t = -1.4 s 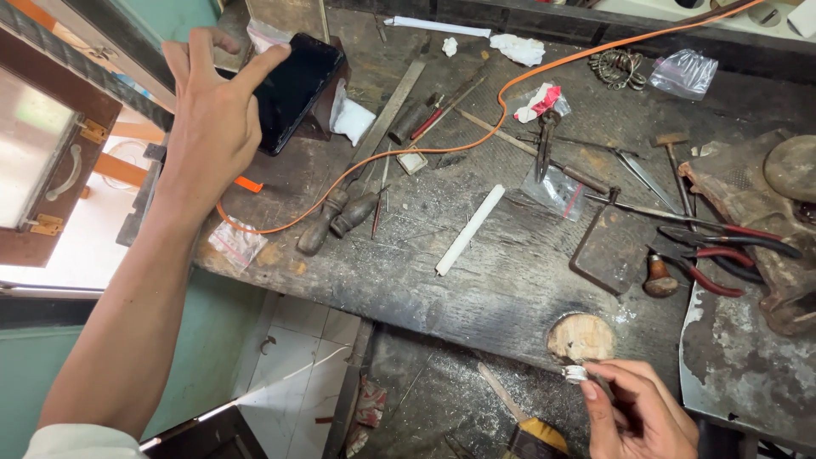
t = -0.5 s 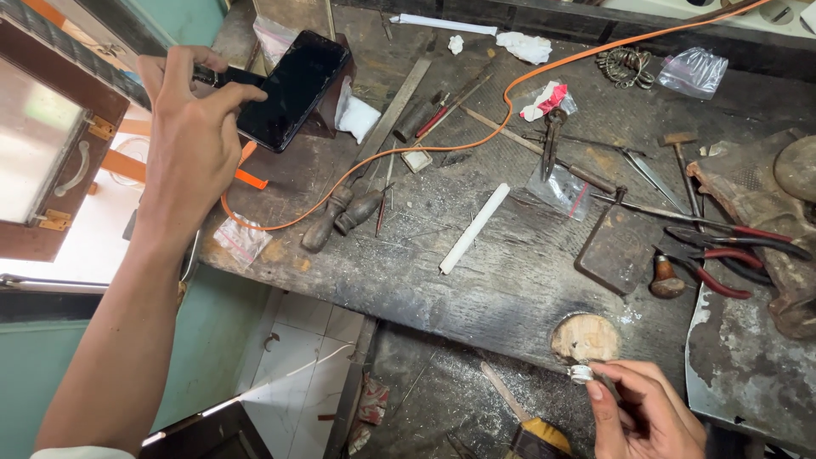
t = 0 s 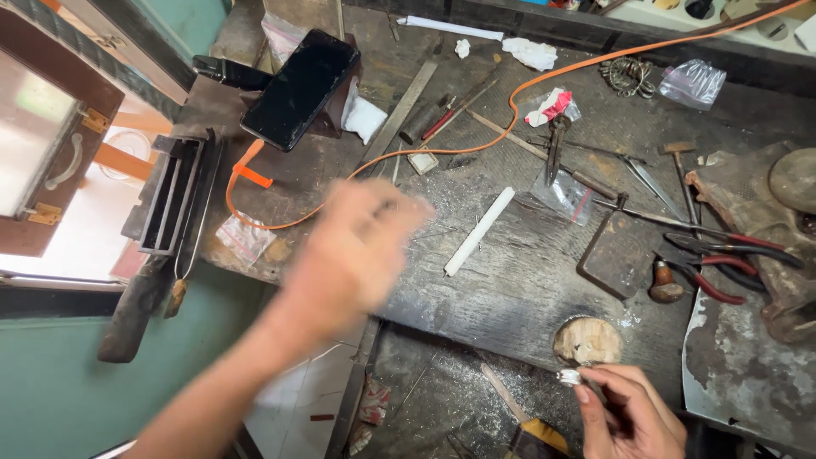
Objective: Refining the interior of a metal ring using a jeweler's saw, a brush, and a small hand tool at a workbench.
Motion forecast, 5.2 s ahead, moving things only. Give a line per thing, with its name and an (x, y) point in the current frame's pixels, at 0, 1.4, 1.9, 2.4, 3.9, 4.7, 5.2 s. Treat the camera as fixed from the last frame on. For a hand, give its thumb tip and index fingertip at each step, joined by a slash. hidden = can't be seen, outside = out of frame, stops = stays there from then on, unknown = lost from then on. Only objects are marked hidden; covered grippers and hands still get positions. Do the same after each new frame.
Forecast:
silver ring: (569, 377) (599, 288) (594, 276) stops
small pointed hand tool: hidden (642, 289) (645, 316) (635, 322) (625, 326) (635, 330) (631, 332)
left hand: (398, 238)/(428, 211) (606, 298)/(612, 283) (599, 287)/(605, 272) stops
right hand: (582, 376)/(579, 372) (665, 326)/(647, 290) (669, 360)/(652, 315) (654, 359)/(641, 326) (642, 355)/(634, 332) (654, 357)/(646, 337) (650, 374)/(640, 339)

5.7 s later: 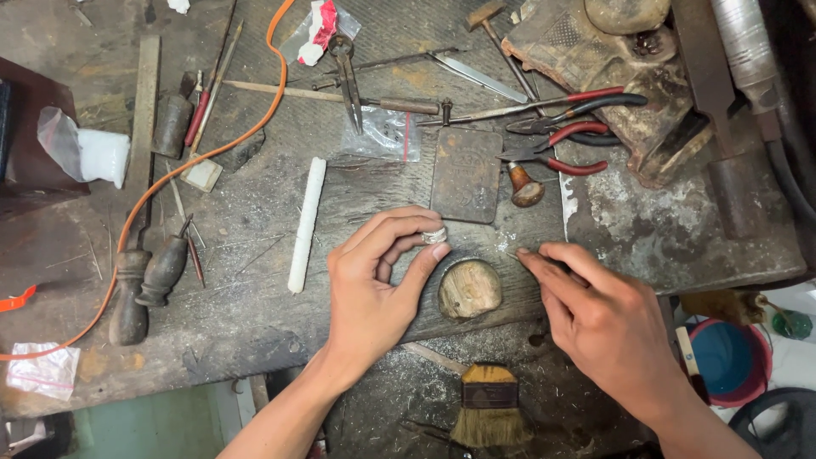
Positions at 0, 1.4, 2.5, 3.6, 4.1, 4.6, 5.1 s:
silver ring: (435, 236) (493, 274) stops
small pointed hand tool: (515, 255) (506, 280) stops
left hand: (446, 247)/(444, 229) (497, 288)/(503, 273) stops
right hand: (543, 286)/(523, 257) (537, 301)/(521, 282) (537, 298)/(516, 280) (534, 304)/(510, 279) (536, 317)/(507, 279) (535, 305)/(517, 279) (531, 313)/(510, 282)

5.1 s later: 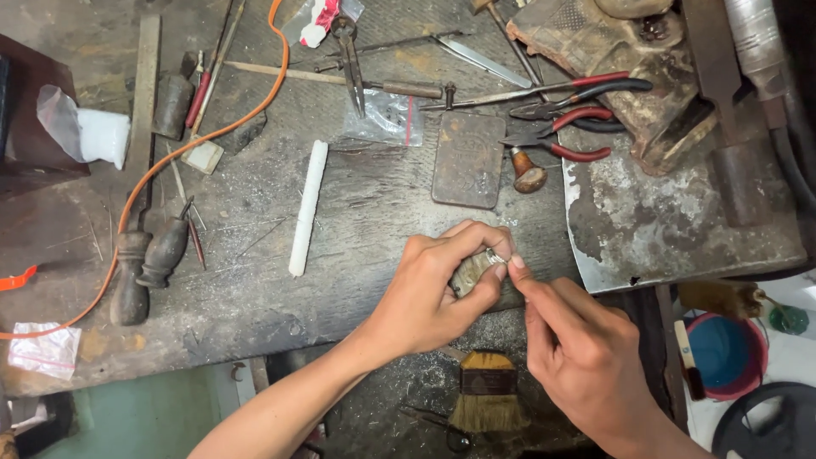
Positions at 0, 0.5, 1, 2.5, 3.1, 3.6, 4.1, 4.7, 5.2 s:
silver ring: (495, 258) (499, 258) (495, 259) (452, 224) (454, 224) (456, 226) (489, 249) (494, 254) (495, 254)
small pointed hand tool: (506, 263) hidden hidden (521, 225) (523, 241) (524, 241) (537, 248) (507, 260) (506, 258)
left hand: (497, 268)/(508, 260) (502, 272)/(510, 261) (501, 273)/(502, 260) (460, 237)/(457, 214) (461, 238)/(458, 217) (463, 238)/(460, 217) (501, 263)/(502, 242) (494, 267)/(507, 252) (500, 266)/(504, 252)
right hand: (532, 298)/(512, 266) (568, 266)/(543, 237) (518, 200)/(491, 180) (549, 258)/(528, 228) (552, 275)/(532, 246) (553, 276)/(533, 243) (564, 273)/(547, 246) (540, 280)/(521, 258) (537, 287)/(521, 260)

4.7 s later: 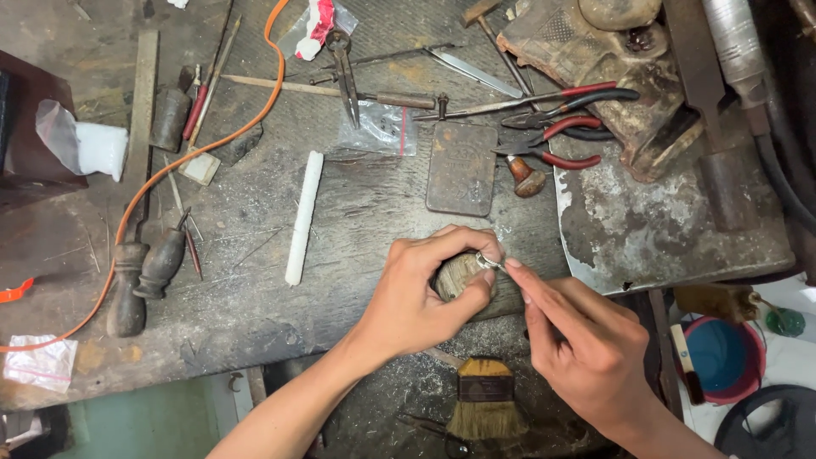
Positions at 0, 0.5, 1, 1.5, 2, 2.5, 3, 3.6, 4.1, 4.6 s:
small pointed hand tool: (500, 266) (499, 265) (498, 265) (497, 263) (498, 264) (497, 263) (497, 263) (497, 263) (494, 205) hidden
right hand: (532, 286)/(513, 264) (530, 293)/(513, 267) (529, 291)/(511, 264) (530, 290)/(512, 265) (529, 289)/(509, 263) (530, 294)/(501, 266) (527, 295)/(503, 262) (535, 302)/(504, 262) (532, 228)/(499, 204) (520, 225)/(484, 196)

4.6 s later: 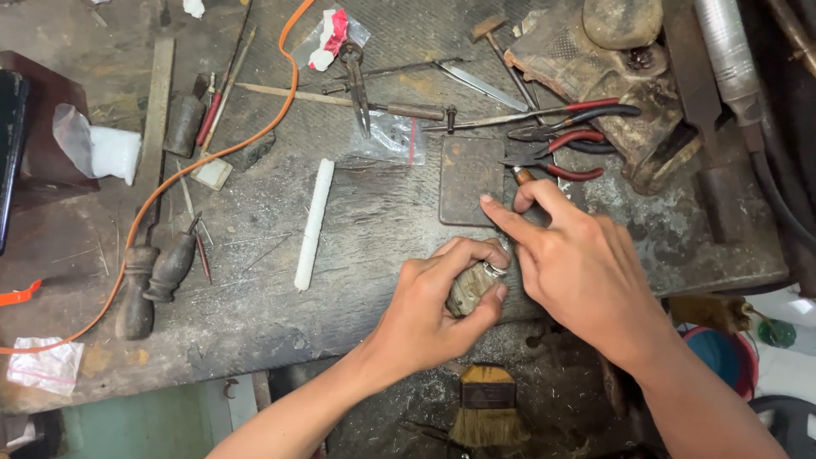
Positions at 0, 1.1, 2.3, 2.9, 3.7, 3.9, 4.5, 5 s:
silver ring: (495, 269) (454, 233) (459, 238) (461, 239) (461, 238) (461, 239) (462, 240) (484, 257)
small pointed hand tool: hidden (508, 253) (520, 257) (519, 257) (520, 257) (520, 260) (519, 257) (531, 261)
left hand: (500, 290)/(503, 264) (464, 246)/(452, 219) (468, 250)/(459, 226) (469, 251)/(460, 227) (470, 252)/(462, 227) (471, 252)/(462, 227) (470, 252)/(463, 229) (494, 273)/(491, 246)
right hand: (526, 234)/(491, 205) (537, 280)/(515, 255) (547, 278)/(525, 261) (547, 276)/(528, 261) (546, 275)/(528, 260) (545, 286)/(525, 264) (546, 288)/(524, 259) (561, 287)/(539, 261)

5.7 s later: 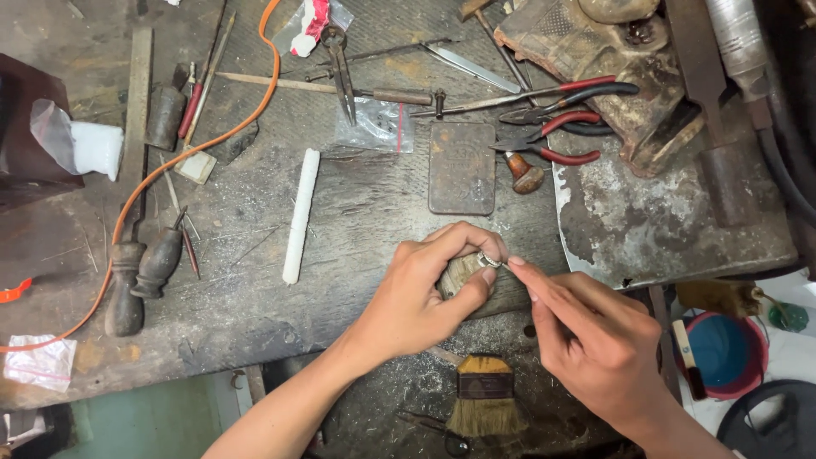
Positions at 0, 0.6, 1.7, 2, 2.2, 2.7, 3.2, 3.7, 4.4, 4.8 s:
right hand: (541, 285)/(518, 263) (539, 283)/(515, 263) (532, 282)/(510, 263) (533, 282)/(509, 263) (533, 281)/(511, 263) (532, 280)/(510, 262) (529, 296)/(500, 265) (531, 294)/(504, 264) (537, 304)/(503, 264) (537, 308)/(505, 268)

